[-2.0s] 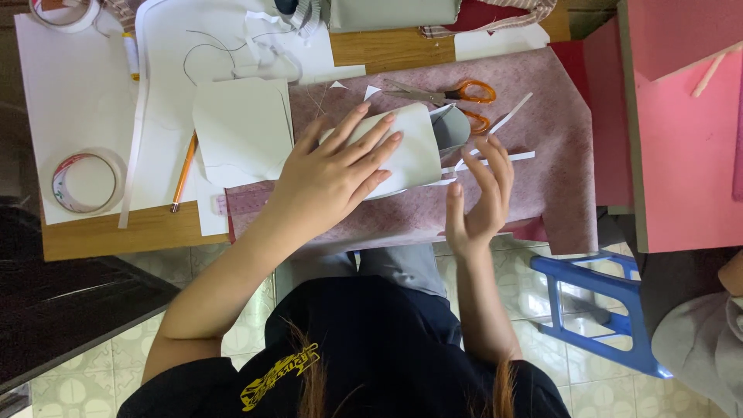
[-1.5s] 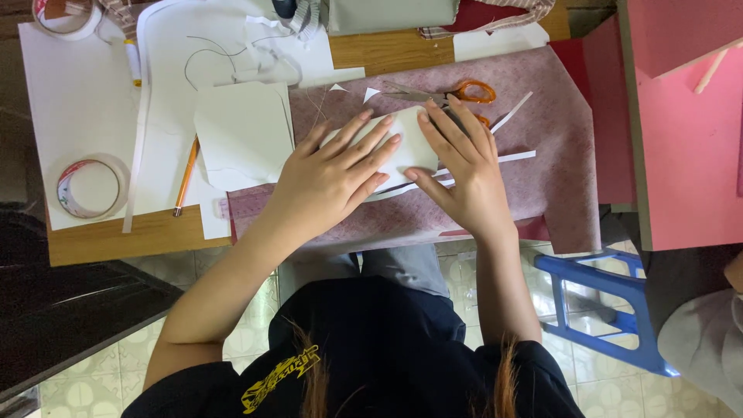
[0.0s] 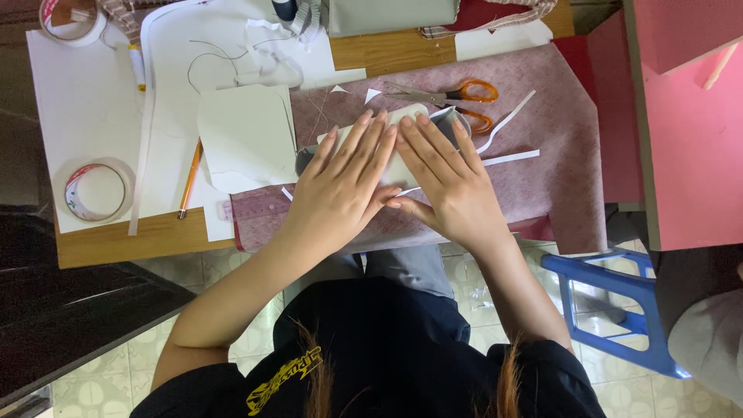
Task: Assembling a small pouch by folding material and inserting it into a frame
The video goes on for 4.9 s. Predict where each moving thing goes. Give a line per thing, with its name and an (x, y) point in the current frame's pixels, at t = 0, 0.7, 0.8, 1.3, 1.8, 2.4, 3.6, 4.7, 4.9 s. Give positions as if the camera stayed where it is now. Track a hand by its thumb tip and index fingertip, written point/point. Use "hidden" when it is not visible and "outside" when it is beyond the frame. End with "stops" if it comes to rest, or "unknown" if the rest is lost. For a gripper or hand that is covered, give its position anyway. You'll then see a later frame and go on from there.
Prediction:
white rounded paper template: (383, 151) (382, 150) (382, 150) (387, 157) (385, 156) (391, 149) stops
grey fabric pouch: (385, 152) (386, 152) (386, 152) (384, 159) (381, 158) (403, 146) (408, 150) (408, 149) (401, 155)
left hand: (402, 187)/(396, 128) (394, 184)/(397, 137) (390, 182)/(398, 137) (382, 177)/(396, 139) (384, 173)/(397, 144) (395, 195)/(397, 137) (388, 177)/(402, 142) (388, 178)/(402, 145) (379, 158)/(392, 117)
right hand: (383, 200)/(395, 138) (385, 203)/(396, 136) (385, 200)/(396, 137) (407, 199)/(369, 108) (394, 190)/(354, 113) (433, 188)/(461, 98) (397, 191)/(401, 180) (403, 180)/(442, 167) (401, 190)/(456, 162)

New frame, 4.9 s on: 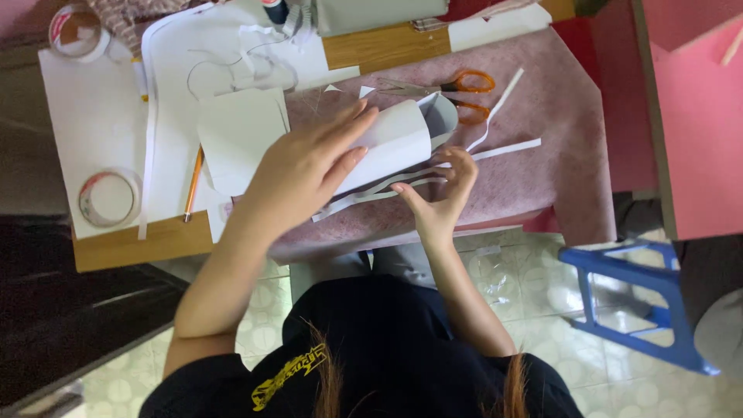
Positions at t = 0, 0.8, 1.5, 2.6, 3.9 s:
white rounded paper template: (381, 144) (375, 154) (375, 114) (330, 31) (344, 30)
grey fabric pouch: (389, 149) (383, 163) (378, 132) (328, 52) (339, 52)
left hand: (364, 153)/(376, 111) (352, 155)/(365, 144) (331, 159)/(342, 122) (303, 68)/(233, 22) (303, 73)/(236, 17)
right hand: (393, 185)/(449, 154) (390, 171)/(467, 121) (387, 133)/(449, 85) (354, 61)/(385, 5) (364, 50)/(384, 14)

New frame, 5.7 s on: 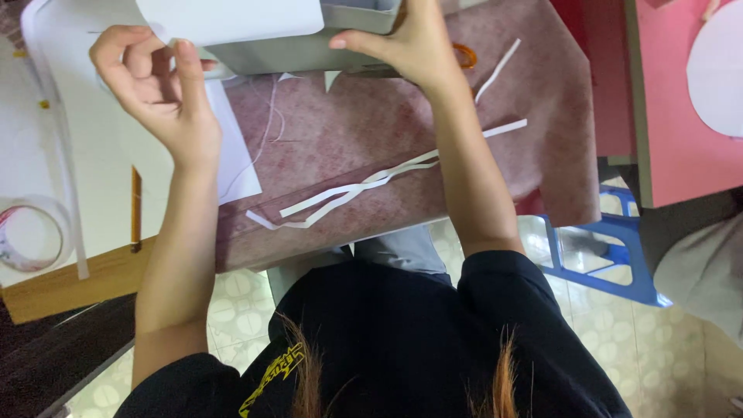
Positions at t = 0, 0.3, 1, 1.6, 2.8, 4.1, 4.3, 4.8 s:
white rounded paper template: (234, 16) (230, 21) (223, 17) (313, 53) (301, 37) (309, 65) (311, 66) (304, 64)
grey fabric pouch: hidden (309, 47) (322, 31) outside stops
left hand: (180, 42)/(145, 38) (175, 48)/(151, 56) (173, 56)/(153, 75) (248, 100)/(223, 139) (283, 89)/(259, 38) (292, 100)/(269, 39) (292, 101)/(265, 37) (279, 82)/outside

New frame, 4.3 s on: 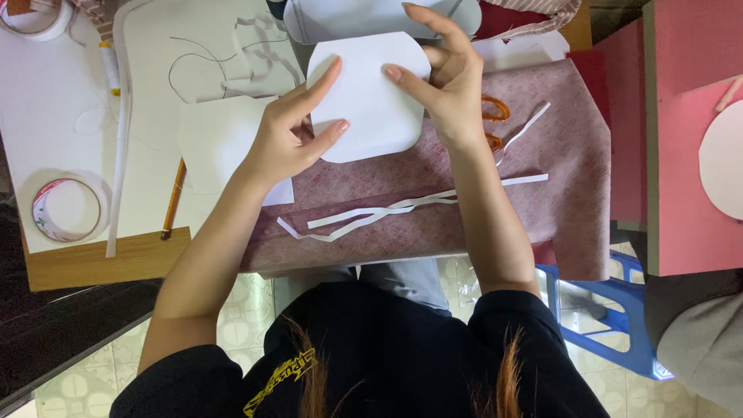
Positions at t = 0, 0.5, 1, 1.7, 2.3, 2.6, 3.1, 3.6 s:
white rounded paper template: (367, 96) (363, 94) (367, 84) (366, 90) (359, 102) (357, 100) (325, 59) (319, 52)
left hand: (343, 124)/(335, 67) (338, 106)/(287, 25) (336, 108)/(337, 104) (339, 111)/(326, 122) (331, 101)/(315, 121) (326, 96)/(330, 79) (293, 73)/(290, 53) (287, 73)/(283, 52)
right hand: (387, 67)/(411, 11) (374, 78)/(381, 68) (378, 78)/(393, 60) (388, 67)/(388, 64) (380, 74)/(378, 63) (378, 75)/(381, 75) (498, 20)/(490, 11) (471, 37)/(474, 35)

